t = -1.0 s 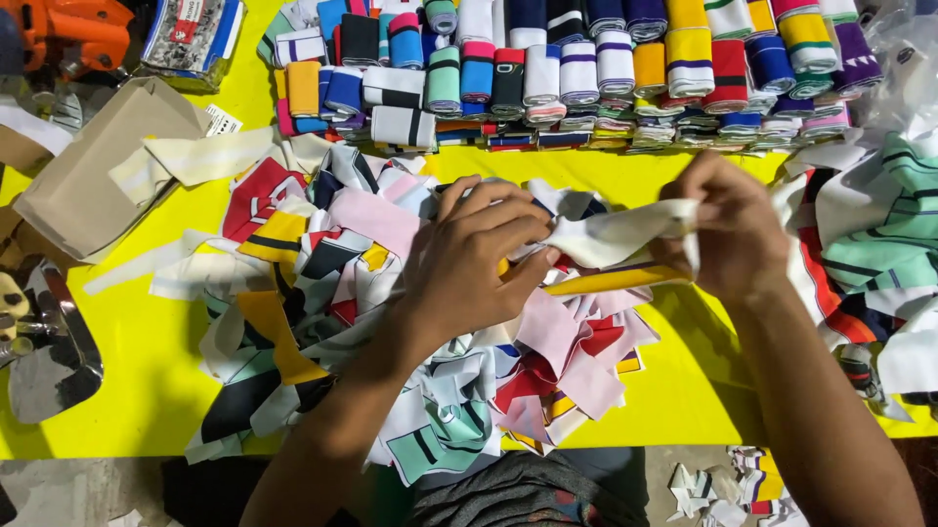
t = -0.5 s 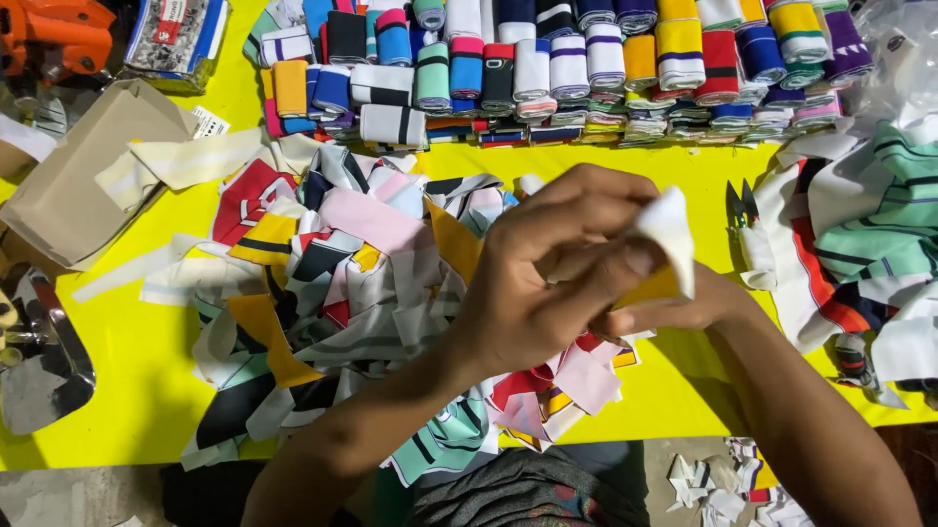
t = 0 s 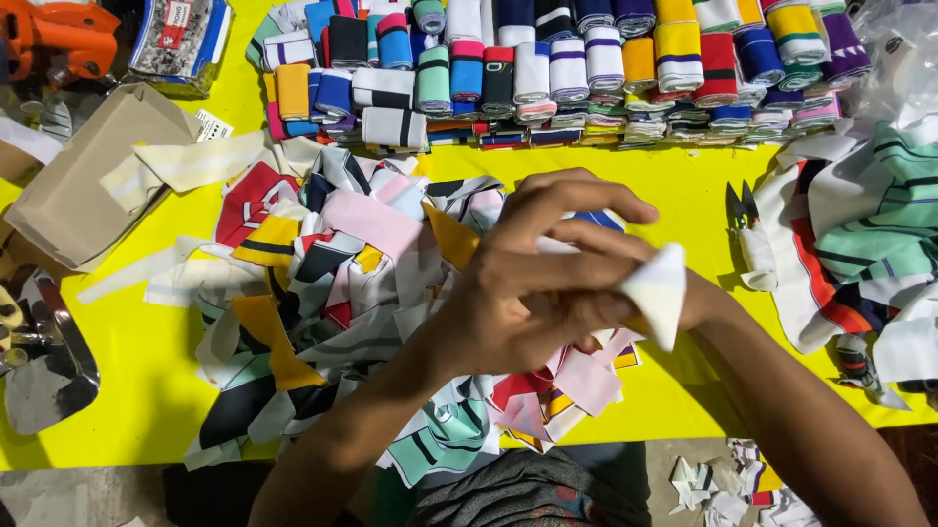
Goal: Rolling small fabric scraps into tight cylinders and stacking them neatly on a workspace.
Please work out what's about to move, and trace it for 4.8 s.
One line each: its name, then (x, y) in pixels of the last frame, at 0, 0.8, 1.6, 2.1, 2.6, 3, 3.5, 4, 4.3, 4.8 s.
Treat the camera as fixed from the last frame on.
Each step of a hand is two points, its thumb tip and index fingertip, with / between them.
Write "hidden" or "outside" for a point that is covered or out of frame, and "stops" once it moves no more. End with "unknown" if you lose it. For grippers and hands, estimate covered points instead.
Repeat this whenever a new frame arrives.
white and yellow fabric strip with purple stripe: (657, 290) (599, 190) (557, 214) (569, 227) (564, 226) (564, 224) (567, 221) (570, 226) (568, 235) (571, 211)
left hand: (628, 306)/(645, 282) (524, 219)/(532, 208) (556, 218)/(554, 207) (535, 213)/(554, 198) (553, 220)/(556, 198) (552, 219)/(557, 214) (558, 217)/(558, 201) (548, 220)/(563, 203) (537, 218)/(560, 209) (562, 225)/(560, 190)
right hand: (617, 312)/(587, 296) (722, 179)/(712, 178) (570, 228)/(558, 202) (598, 212)/(584, 198) (577, 220)/(573, 188) (583, 218)/(577, 202) (577, 219)/(574, 201) (592, 217)/(584, 204) (600, 220)/(583, 210) (577, 217)/(576, 194)

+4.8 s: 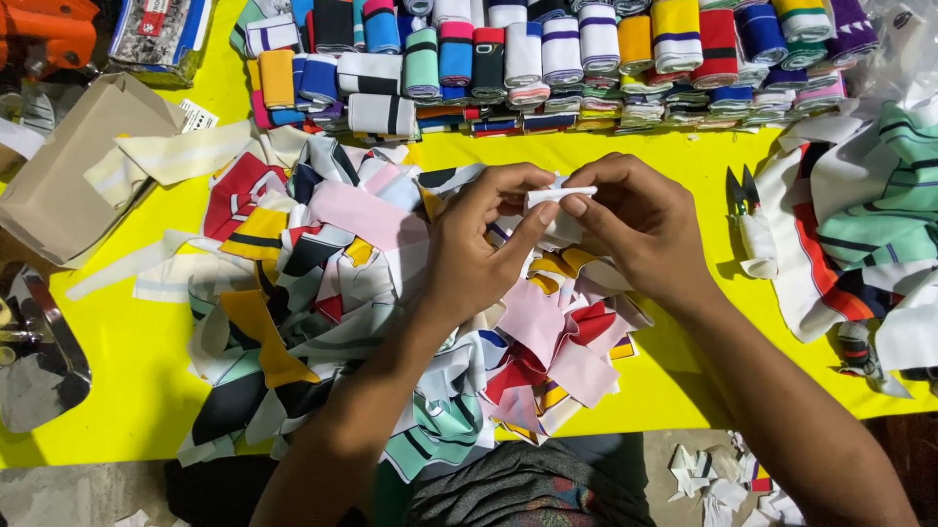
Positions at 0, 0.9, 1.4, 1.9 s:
left hand: (550, 213)/(548, 177) (544, 206)/(547, 188) (540, 204)/(549, 183) (526, 215)/(544, 196)
right hand: (567, 205)/(565, 181) (565, 207)/(561, 185) (566, 206)/(564, 181) (586, 210)/(570, 195)

